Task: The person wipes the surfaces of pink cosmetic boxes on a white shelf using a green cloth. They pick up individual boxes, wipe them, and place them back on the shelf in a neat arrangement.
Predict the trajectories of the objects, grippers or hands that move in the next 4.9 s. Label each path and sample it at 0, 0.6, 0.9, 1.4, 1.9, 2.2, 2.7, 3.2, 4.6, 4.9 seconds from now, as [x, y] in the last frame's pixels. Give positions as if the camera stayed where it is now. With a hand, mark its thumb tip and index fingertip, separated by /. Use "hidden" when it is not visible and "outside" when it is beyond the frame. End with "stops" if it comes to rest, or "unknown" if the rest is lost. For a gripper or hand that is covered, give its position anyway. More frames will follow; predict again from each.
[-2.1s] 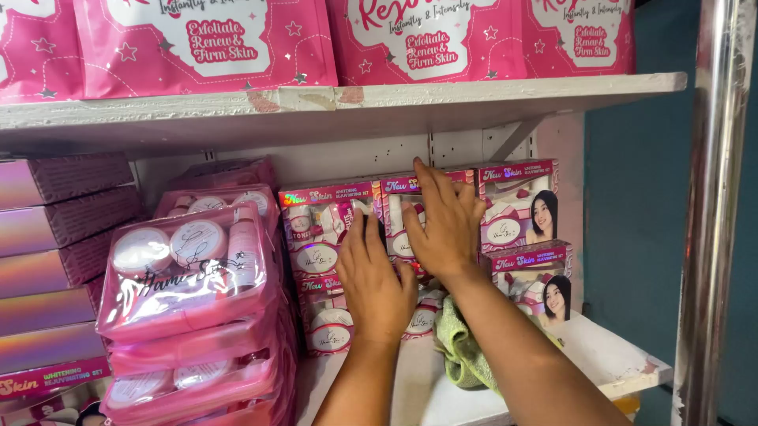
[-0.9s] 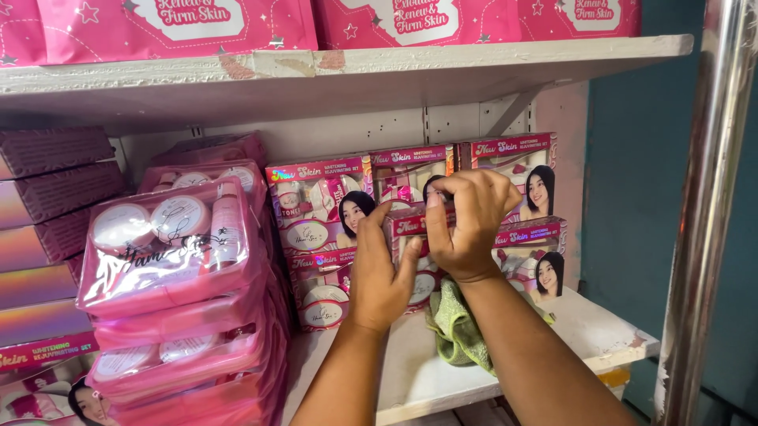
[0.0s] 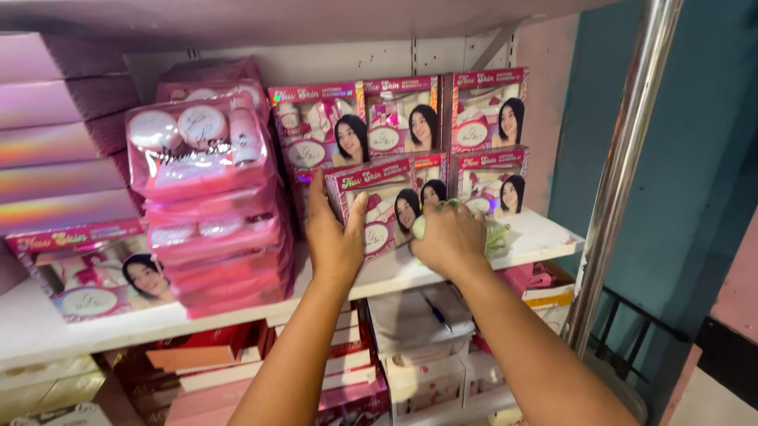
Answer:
green cloth: [474, 233] [474, 220] [398, 216] [420, 213] [402, 203] [465, 230] [454, 249] [482, 264] [443, 272] [443, 272]
pink New Skin box: [377, 211] [379, 215] [371, 222] [380, 223] [394, 251] [411, 231] [395, 188] [442, 206] [417, 198] [463, 212]
left hand: [363, 195]/[317, 170] [367, 244]/[326, 206] [393, 243]/[356, 194] [387, 256]/[366, 206] [395, 262]/[380, 214] [397, 263]/[380, 220] [383, 229]/[374, 212] [407, 234]/[420, 229] [354, 215]/[373, 200] [396, 214]/[390, 180]
right hand: [417, 245]/[432, 197] [465, 204]/[484, 185] [404, 227]/[425, 189] [406, 266]/[389, 219] [394, 238]/[371, 195] [465, 217]/[479, 179] [481, 224]/[459, 211] [500, 210]/[462, 202] [509, 176]/[473, 183] [499, 221]/[480, 201]

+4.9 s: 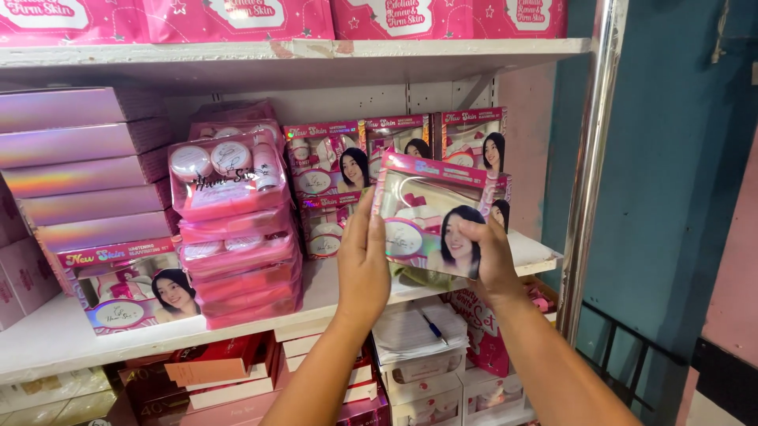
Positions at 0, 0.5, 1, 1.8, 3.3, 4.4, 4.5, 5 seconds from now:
pink New Skin box: [434, 217] [406, 188] [195, 198] [33, 260] [56, 262] [53, 275] stops
left hand: [376, 217]/[372, 190] [347, 200]/[341, 150] [107, 219]/[111, 170] [9, 266]/[4, 251] [37, 289]/[60, 256] [50, 261]/outside [76, 260]/outside [331, 231]/[286, 170]
right hand: [464, 224]/[450, 209] [442, 198]/[432, 182] [228, 213]/[231, 178] outside [14, 314]/[10, 306] [106, 257]/[99, 250] [141, 246]/[135, 239] [362, 206]/[362, 197]

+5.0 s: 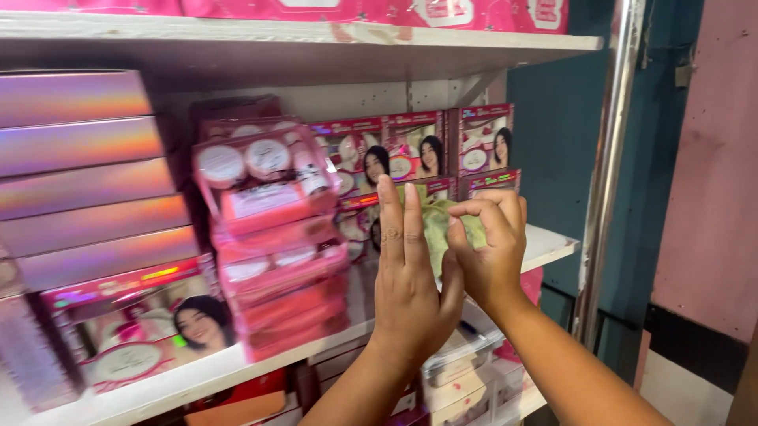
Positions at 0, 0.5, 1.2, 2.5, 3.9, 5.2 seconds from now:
green cloth: [441, 231] [441, 231] [441, 231] [441, 231] [478, 237] [492, 233]
pink New Skin box: [486, 138] [486, 138] [486, 138] [436, 180] [440, 210] [435, 243]
left hand: [446, 252]/[407, 188] [502, 189]/[466, 140] [506, 160]/[464, 128] [436, 193]/[408, 180] [432, 257]/[409, 223] [434, 258]/[413, 244]
right hand: [452, 221]/[456, 212] [518, 180]/[526, 164] [520, 154]/[536, 138] [465, 200]/[492, 161] [445, 262]/[457, 218] [492, 220]/[488, 201]

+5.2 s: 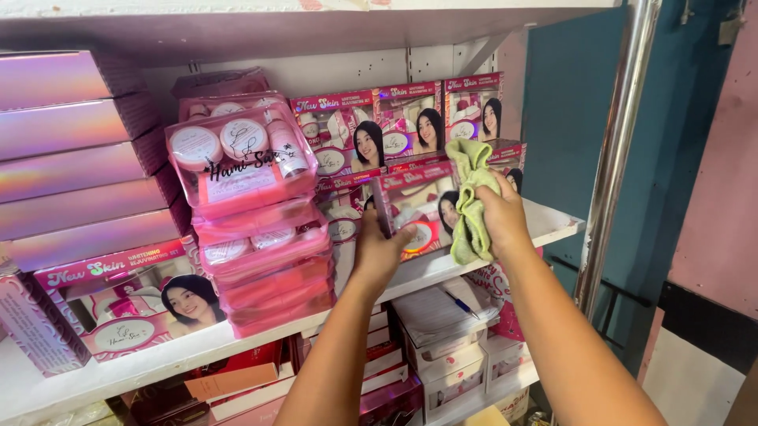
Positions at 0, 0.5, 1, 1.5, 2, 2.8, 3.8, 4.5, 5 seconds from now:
green cloth: [471, 201] [429, 263] [423, 247] [440, 220] stops
pink New Skin box: [418, 211] [416, 187] [403, 180] [416, 191] [418, 193] [479, 186] [144, 124] outside outside
left hand: [414, 226]/[395, 211] [378, 205]/[383, 198] [381, 204]/[371, 203] [367, 205]/[393, 213] [366, 203]/[391, 213] [430, 229]/[425, 184] [53, 218]/outside outside outside
right hand: [479, 188]/[477, 169] [457, 203]/[431, 219] [452, 211]/[431, 205] [436, 216]/[456, 179] [484, 194]/[465, 201] [495, 211]/[494, 195] [147, 230]/[213, 172] outside outside

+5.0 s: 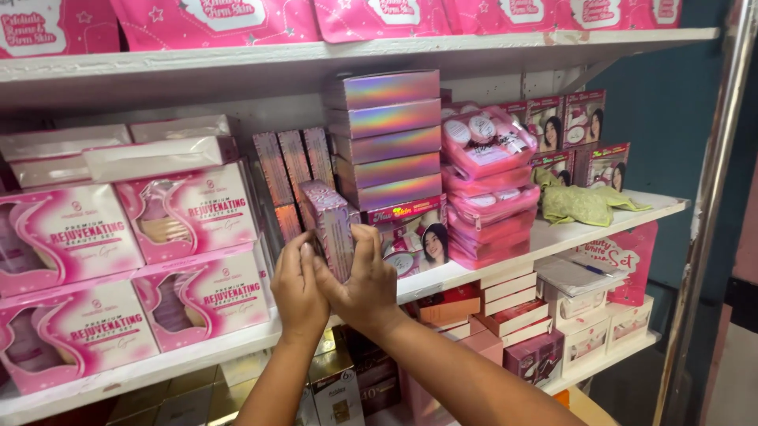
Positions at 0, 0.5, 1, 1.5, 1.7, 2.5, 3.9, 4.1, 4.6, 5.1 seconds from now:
pink New Skin box: [359, 219] [359, 219] [346, 234] [341, 234] [345, 232] [373, 248] stops
pink New Skin box: [330, 227] [322, 238] [321, 241] [315, 241] [319, 239] hidden [417, 239] stops
pink New Skin box: [509, 115] [509, 115] [509, 115] [509, 115] [509, 115] [509, 115] [509, 115] [509, 115] [509, 115] [516, 132]
left hand: [305, 246]/[310, 235] [302, 235]/[315, 235] [326, 256]/[313, 237] [314, 245]/[304, 234] [312, 246]/[304, 235] [379, 241]/[349, 199] [584, 174]/[583, 136] [575, 179]/[568, 144] [540, 163]/[513, 139] [526, 162]/[491, 146]
right hand: [315, 261]/[351, 226] [328, 262]/[342, 229] [338, 278]/[331, 250] [319, 287]/[323, 236] [322, 290]/[321, 241] [415, 255]/[405, 218] [598, 170]/[610, 134] [597, 169]/[609, 136] [552, 160]/[557, 130] [524, 154]/[537, 126]

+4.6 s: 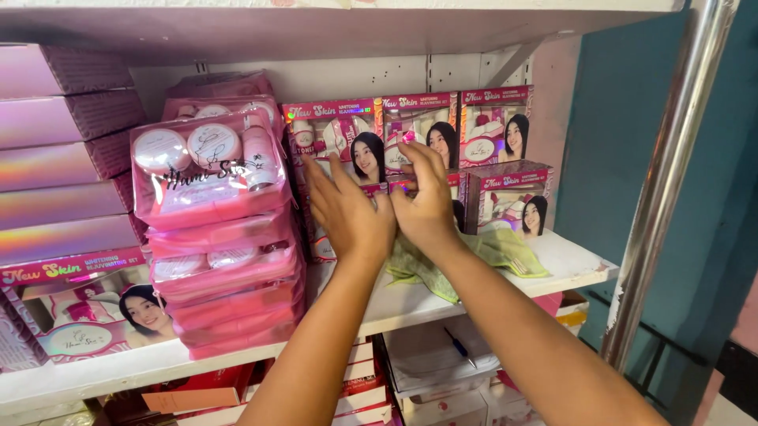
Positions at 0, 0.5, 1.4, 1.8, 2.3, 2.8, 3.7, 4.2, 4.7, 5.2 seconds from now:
green cloth: [474, 260] [474, 260] [474, 260] [451, 259] [500, 214] [469, 235] [473, 203] [510, 238] [431, 282] [449, 262]
pink New Skin box: [334, 142] [331, 144] [391, 166] [376, 180] [392, 220] [419, 249] [428, 260] [433, 238] [395, 208] [408, 214]
left hand: [377, 191]/[328, 154] [359, 187]/[299, 163] [375, 185]/[338, 170] [366, 192]/[331, 184] [368, 216]/[341, 206] [412, 256]/[397, 229] [419, 270]/[405, 241] [374, 231]/[395, 231] [347, 232]/[355, 234] [366, 236]/[363, 215]
right hand: [397, 188]/[400, 144] [364, 175]/[388, 134] [415, 166]/[439, 143] [412, 244]/[439, 208] [489, 231]/[516, 202] [451, 267]/[466, 230] [474, 217]/[478, 184] [524, 222]/[504, 213] [464, 247]/[439, 248] [489, 237]/[472, 229]

